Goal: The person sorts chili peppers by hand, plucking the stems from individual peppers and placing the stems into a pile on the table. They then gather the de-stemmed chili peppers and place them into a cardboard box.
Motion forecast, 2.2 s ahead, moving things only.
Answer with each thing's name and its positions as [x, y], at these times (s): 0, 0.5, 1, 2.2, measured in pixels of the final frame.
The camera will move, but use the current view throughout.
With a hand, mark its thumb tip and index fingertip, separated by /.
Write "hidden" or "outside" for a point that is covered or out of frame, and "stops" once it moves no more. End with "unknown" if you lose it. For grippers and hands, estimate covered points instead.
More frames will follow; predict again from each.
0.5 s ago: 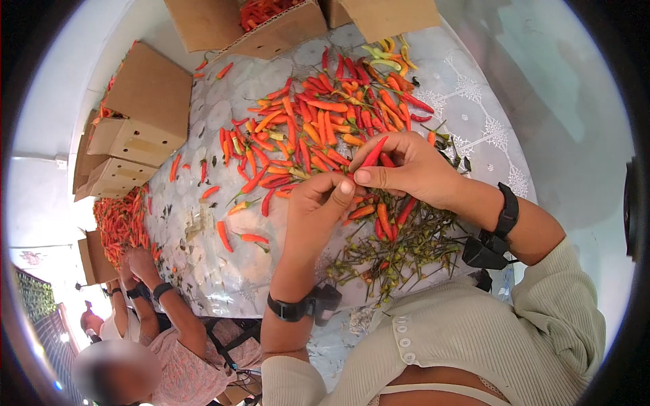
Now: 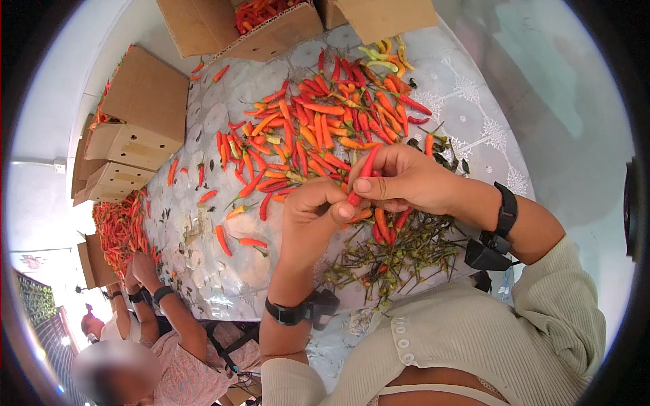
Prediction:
left hand: [353, 210]/[346, 212] [344, 196]/[344, 206] [350, 202]/[349, 211] [334, 178]/[307, 150]

